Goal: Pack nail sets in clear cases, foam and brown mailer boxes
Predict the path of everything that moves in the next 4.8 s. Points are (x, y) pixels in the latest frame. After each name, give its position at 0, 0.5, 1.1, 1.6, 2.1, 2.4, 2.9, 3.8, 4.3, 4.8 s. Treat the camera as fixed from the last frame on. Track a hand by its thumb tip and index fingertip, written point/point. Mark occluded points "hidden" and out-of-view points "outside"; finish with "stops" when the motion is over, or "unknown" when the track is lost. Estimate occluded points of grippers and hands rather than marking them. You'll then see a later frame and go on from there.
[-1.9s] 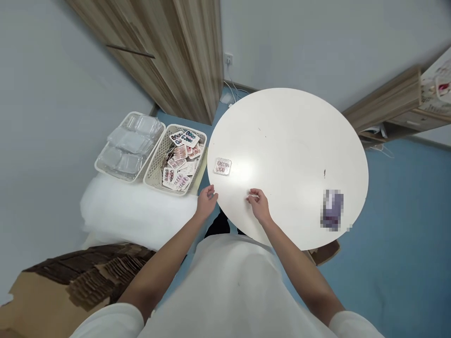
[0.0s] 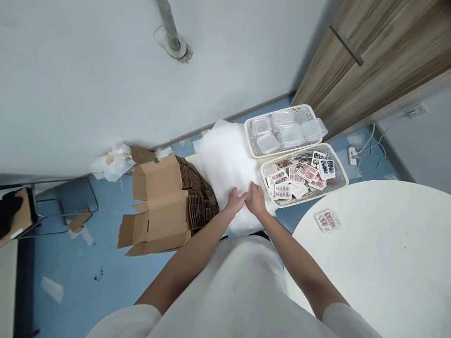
white foam sheet: (236, 174) (235, 174) (235, 179) (241, 191) (280, 224) (313, 261) (322, 268) (311, 260) (311, 251) (311, 251)
left hand: (246, 192)/(237, 188) (241, 189)/(240, 190) (238, 196)/(233, 191) (244, 225)/(238, 210) (259, 239)/(252, 218) (292, 271)/(295, 251) (316, 282)/(325, 270) (324, 293)/(337, 285) (317, 251)/(327, 237) (313, 223)/(318, 209)
right hand: (246, 196)/(250, 182) (245, 202)/(242, 191) (249, 191)/(247, 184) (258, 205)/(251, 194) (303, 280)/(309, 262) (334, 337)/(348, 325) (341, 335)/(353, 324) (338, 323)/(354, 318) (332, 292)/(345, 285) (322, 238)/(331, 230)

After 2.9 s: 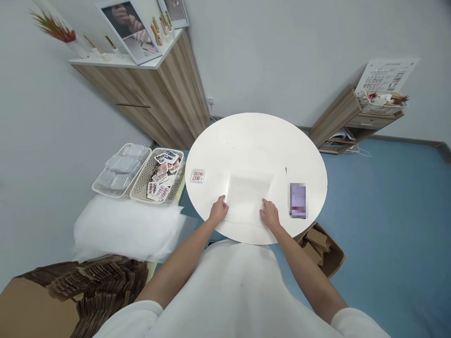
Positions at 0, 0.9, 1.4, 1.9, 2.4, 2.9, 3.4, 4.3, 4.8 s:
clear case with pink nail set: (198, 176) (198, 176) (198, 176) (198, 177) (227, 189) (247, 207) stops
left hand: (227, 208)/(226, 197) (235, 207)/(236, 195) (206, 195)/(203, 183) (194, 187)/(193, 177) (218, 197)/(221, 189) (238, 215)/(241, 207) (237, 221)/(239, 206) (236, 218)/(240, 205) (239, 209)/(247, 204)
right hand: (263, 211)/(262, 199) (256, 208)/(258, 197) (233, 201)/(235, 191) (195, 187)/(203, 178) (231, 200)/(232, 191) (255, 216)/(249, 211) (247, 221)/(244, 207) (251, 214)/(243, 206) (247, 217)/(246, 203)

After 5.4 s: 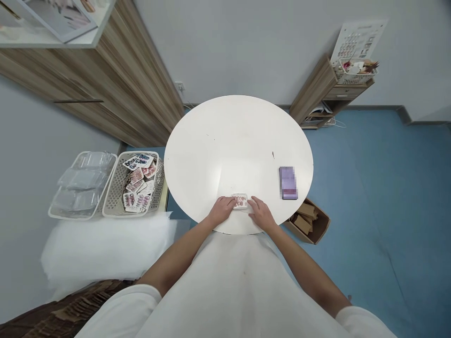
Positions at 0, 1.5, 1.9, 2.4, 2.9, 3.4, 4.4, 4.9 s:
white foam sheet: (242, 185) (238, 189) (238, 188) (238, 186) (241, 187) (238, 187) (232, 184) (224, 188)
left hand: (231, 206)/(239, 203) (230, 205)/(233, 200) (228, 193)/(230, 194) (236, 209)/(239, 199) (240, 217)/(243, 198) (239, 223)/(246, 198) (238, 211)/(236, 192) (218, 209)/(206, 204)
right hand: (253, 211)/(248, 202) (248, 203)/(242, 197) (245, 191)/(241, 190) (245, 190)/(241, 189) (262, 196)/(264, 189) (250, 198)/(260, 192) (242, 199)/(238, 195) (234, 202)/(232, 197)

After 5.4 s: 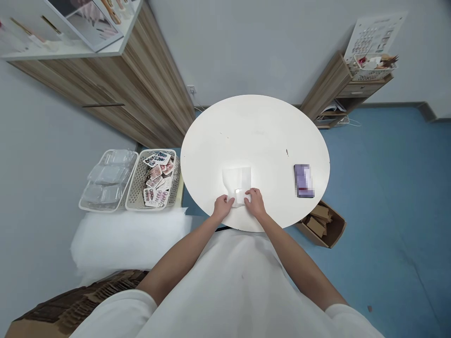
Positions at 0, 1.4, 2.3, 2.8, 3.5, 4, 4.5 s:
clear case with pink nail set: hidden hidden hidden (244, 187) (243, 188) (240, 187) (205, 175)
white foam sheet: (237, 185) (243, 184) (246, 187) (244, 187) (243, 188) (240, 187) (205, 175)
left hand: (234, 199)/(230, 204) (242, 205)/(245, 193) (239, 194)/(238, 189) (238, 194)/(236, 194) (243, 196)/(240, 187) (235, 196)/(233, 188) (200, 183)/(197, 177)
right hand: (247, 199)/(246, 194) (248, 201)/(243, 193) (248, 194)/(247, 189) (248, 193)/(249, 189) (248, 200)/(247, 189) (247, 196)/(245, 186) (209, 184)/(210, 174)

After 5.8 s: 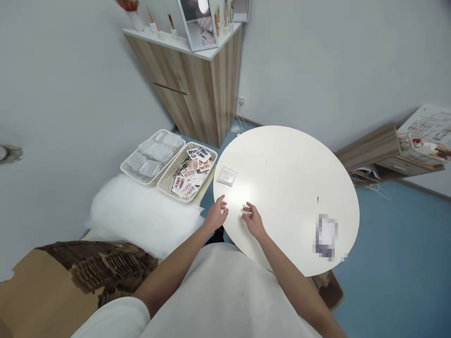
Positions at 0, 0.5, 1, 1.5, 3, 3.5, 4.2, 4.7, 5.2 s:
brown cardboard mailer box: (44, 296) (44, 296) (44, 296) (55, 306) (46, 319) (84, 288) (239, 207) (275, 222) (275, 215)
left hand: (227, 210)/(226, 197) (207, 251)/(205, 235) outside/(55, 331) outside outside outside (198, 248)/(185, 227) (251, 219)/(247, 208) (248, 210)/(249, 201)
right hand: (245, 214)/(247, 204) (220, 235)/(217, 230) (104, 298)/(96, 279) (84, 295)/(81, 289) (68, 313)/(67, 293) (100, 292)/(103, 271) (282, 238)/(298, 223) (311, 244)/(303, 245) (298, 249)/(294, 240)

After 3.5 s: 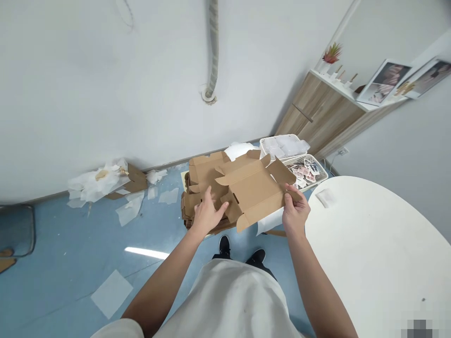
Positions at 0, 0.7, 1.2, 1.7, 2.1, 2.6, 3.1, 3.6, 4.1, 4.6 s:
brown cardboard mailer box: (254, 188) (360, 224) (363, 267) (359, 264) (360, 263) (353, 262) (355, 261) (351, 261) (348, 259) (347, 259)
left hand: (227, 204)/(212, 187) (321, 224)/(320, 203) (355, 243)/(350, 233) (340, 236)/(341, 231) (334, 253)/(345, 245) (331, 261)/(346, 257) (335, 257)/(358, 253) (334, 259)/(356, 254) (325, 251)/(342, 235) (323, 241)/(327, 235)
right hand: (289, 195)/(289, 187) (411, 280)/(432, 284) (414, 326)/(396, 318) (384, 316)/(376, 305) (380, 308)/(393, 316) (395, 280)/(384, 277) (390, 283)/(386, 284) (381, 283)/(382, 283) (341, 282)/(365, 269) (337, 277)/(364, 267)

